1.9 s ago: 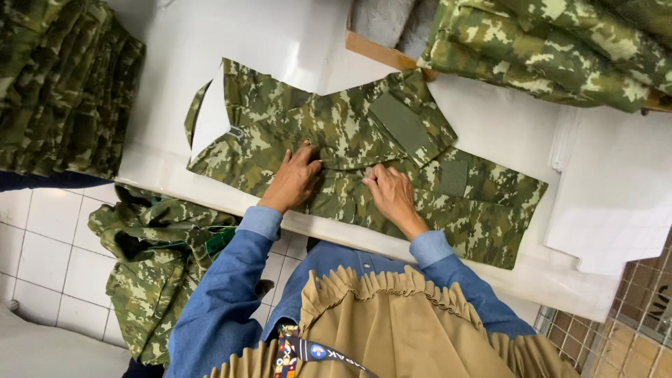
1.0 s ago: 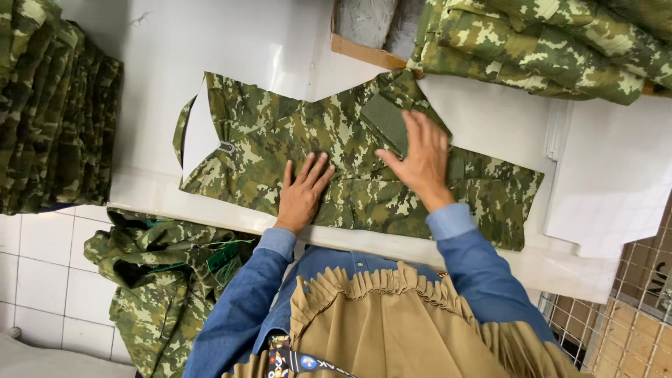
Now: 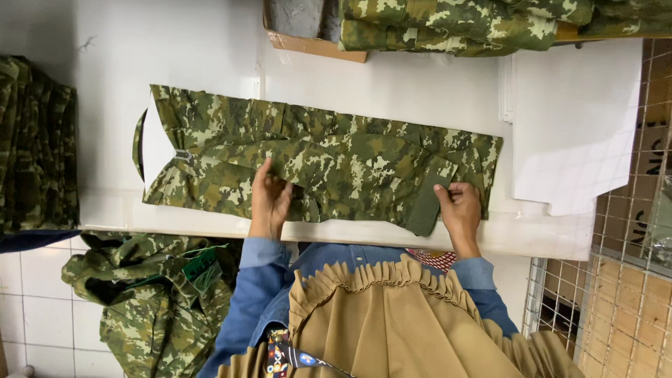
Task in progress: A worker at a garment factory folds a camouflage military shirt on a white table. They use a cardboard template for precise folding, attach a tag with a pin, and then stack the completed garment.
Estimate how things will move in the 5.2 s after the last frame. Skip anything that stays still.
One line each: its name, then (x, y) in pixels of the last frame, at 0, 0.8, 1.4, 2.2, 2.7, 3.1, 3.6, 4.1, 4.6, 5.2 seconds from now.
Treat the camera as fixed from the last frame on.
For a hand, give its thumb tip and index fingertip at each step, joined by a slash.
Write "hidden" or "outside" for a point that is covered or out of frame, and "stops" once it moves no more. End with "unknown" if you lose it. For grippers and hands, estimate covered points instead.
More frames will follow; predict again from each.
camouflage shirt: (320, 163) (314, 157) (308, 162) (311, 161) (317, 165) (202, 139) (223, 148) (195, 148) (266, 159) (278, 171)
white cardboard template: (156, 144) (156, 144) (156, 144) (156, 144) (156, 144) (156, 144) (156, 144) (115, 173) hidden hidden
left hand: (273, 164)/(279, 165) (384, 214)/(373, 180) (387, 235)/(373, 222) (332, 195)/(313, 159) (335, 199)/(318, 155) (273, 202)/(277, 209) (272, 195)/(270, 194) (238, 222)/(240, 225) (257, 241)/(272, 253) (205, 154)/(219, 161)
right hand: (438, 192)/(452, 193) (450, 165)/(462, 156) (361, 146)/(371, 136) (463, 175)/(498, 157) (454, 176)/(461, 152) (62, 136)/(103, 139) (266, 99)/(278, 110) (278, 124)/(291, 139) (346, 177)/(358, 187) (286, 95)/(290, 108)

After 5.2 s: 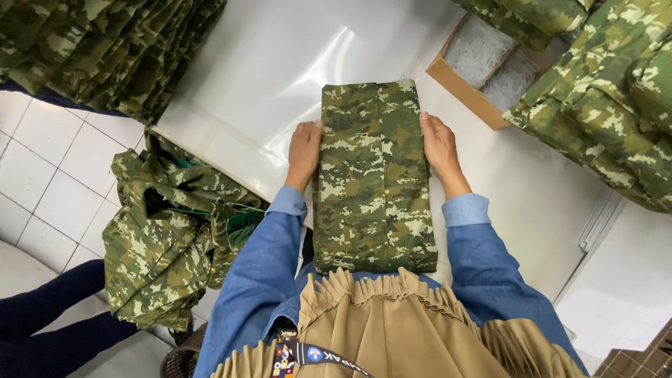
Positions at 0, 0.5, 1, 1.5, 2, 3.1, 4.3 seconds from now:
camouflage shirt: (375, 176) (372, 168) (373, 162) (376, 167) (378, 168) (387, 171) (392, 190)
left hand: (326, 127)/(326, 137) (315, 122)/(318, 126) (317, 116)/(318, 124) (376, 156)/(373, 131) (376, 157)/(374, 131) (366, 160)/(348, 152) (369, 131)/(357, 128)
right hand: (426, 116)/(415, 127) (422, 116)/(417, 132) (360, 161)/(365, 124) (393, 173)/(398, 143) (463, 237)/(465, 244) (368, 148)/(387, 106) (378, 182)/(398, 167)

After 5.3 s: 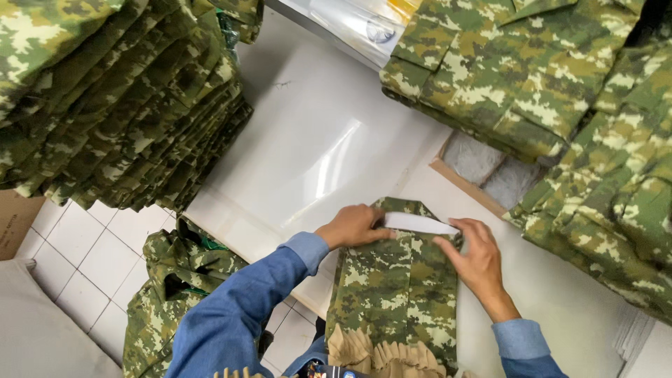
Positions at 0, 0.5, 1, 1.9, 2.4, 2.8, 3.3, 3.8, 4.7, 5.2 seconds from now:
camouflage shirt: (397, 281) (400, 289) (402, 297) (363, 274) (361, 271) (361, 273) (361, 269) (363, 271) (365, 269) (354, 261)
white cardboard template: (415, 223) (374, 225) (377, 229) (340, 211) (336, 209) (333, 211) (339, 208) (336, 208) (337, 211) (345, 205)
clear plastic clip: hidden hidden hidden hidden hidden hidden (463, 147) (404, 206) (404, 214) (407, 220)
left hand: (397, 241)/(378, 236) (450, 257)/(442, 239) (435, 256)/(437, 243) (397, 240)/(395, 215) (400, 231)/(391, 215) (399, 225)/(396, 217) (404, 219)/(394, 219) (402, 217)/(399, 218) (401, 215)/(397, 221) (339, 218)/(315, 200)
right hand: (438, 250)/(448, 232) (455, 252)/(454, 256) (450, 246)/(462, 246) (412, 223)/(412, 228) (405, 218)/(407, 223) (424, 198)/(430, 190) (463, 144)/(464, 146) (404, 206)/(404, 200) (406, 211)/(407, 211) (367, 219)/(366, 204)

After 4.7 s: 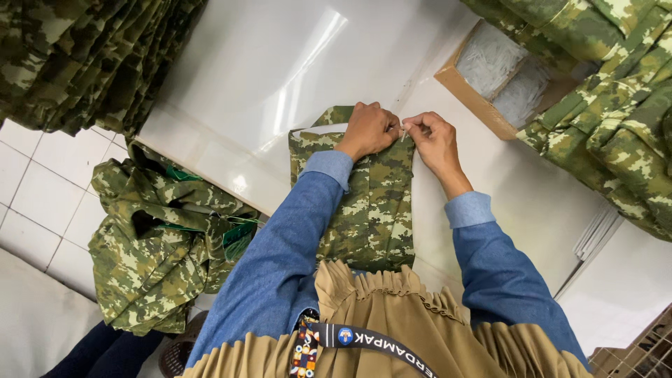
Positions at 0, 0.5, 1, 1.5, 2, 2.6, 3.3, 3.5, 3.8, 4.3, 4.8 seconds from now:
camouflage shirt: (360, 192) (352, 185) (355, 199) (354, 205) (356, 210) (359, 204) (358, 200) (358, 200) (359, 198) (356, 200) (350, 202)
white cardboard template: (328, 129) (341, 121) (394, 137) (385, 139) (392, 142) (401, 140) (362, 127) (362, 128) (362, 128) (380, 128) (388, 131)
clear plastic clip: (404, 131) (408, 139) (412, 146) stops
clear plastic clip: hidden hidden hidden hidden hidden hidden hidden hidden (481, 63) (313, 131) (314, 129)
left hand: (400, 133)/(395, 140) (334, 137)/(304, 117) (300, 149)/(296, 139) (315, 156)/(308, 141) (319, 152)/(317, 139) (316, 151)/(320, 141) (315, 138)/(309, 148) (318, 138)/(313, 146) (317, 136)/(313, 143) (318, 139)/(315, 143) (314, 140)/(313, 139)
right hand: (406, 128)/(406, 128) (367, 137)/(366, 121) (326, 146)/(326, 136) (315, 153)/(321, 148) (313, 151)/(324, 138) (330, 145)/(334, 144) (466, 76)/(476, 66) (466, 72)/(473, 62) (481, 64)/(476, 58) (322, 150)/(322, 151) (314, 126)/(312, 123)

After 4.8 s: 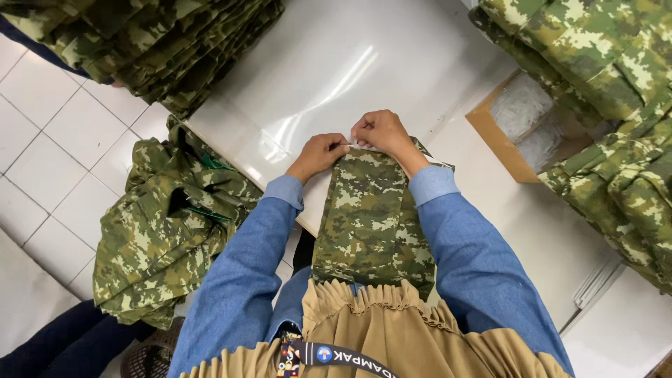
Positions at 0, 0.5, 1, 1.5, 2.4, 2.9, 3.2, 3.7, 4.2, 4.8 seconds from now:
camouflage shirt: (376, 215) (375, 215) (379, 218) (400, 211) (374, 184) (375, 175) (375, 176) (357, 182) outside outside
white cardboard template: (420, 156) (428, 159) (366, 148) (431, 146) hidden hidden hidden hidden hidden hidden
green tag with plastic packet: hidden hidden hidden hidden (393, 76) (405, 125) (404, 127) (381, 133) outside outside
left hand: (352, 153)/(350, 152) (352, 153)/(349, 153) (346, 161)/(338, 155) (343, 242)/(344, 244) (400, 49)/(371, 61) (384, 165)/(393, 150) (388, 173)/(406, 149) (329, 182)/(293, 180) outside outside
right hand: (356, 140)/(354, 137) (352, 142)/(350, 141) (379, 163)/(384, 146) (439, 252)/(439, 226) (387, 182)/(393, 190) (396, 186)/(393, 193) (398, 183)/(404, 193) (405, 199)/(429, 187) outside (589, 58)/(671, 26)

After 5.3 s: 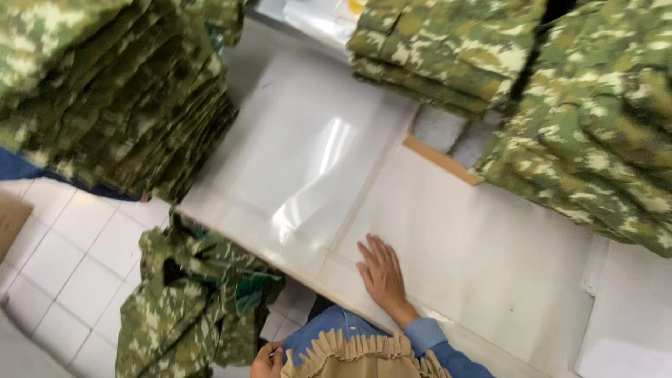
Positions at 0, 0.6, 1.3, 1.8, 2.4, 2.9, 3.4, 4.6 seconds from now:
camouflage shirt: (184, 320) (184, 320) (187, 327) outside (396, 321) (391, 264) stops
left hand: (283, 343)/(287, 341) (262, 369)/(263, 361) (155, 296)/(164, 273) outside (269, 271)/(264, 259) (384, 258)/(387, 236) (401, 249)/(382, 224) (363, 229)/(368, 218)
right hand: (361, 268)/(360, 249) (288, 288)/(284, 277) (194, 337)/(195, 330) (186, 365)/(174, 350) outside (408, 271)/(420, 257) (407, 264)/(410, 259) (438, 275)/(437, 261)

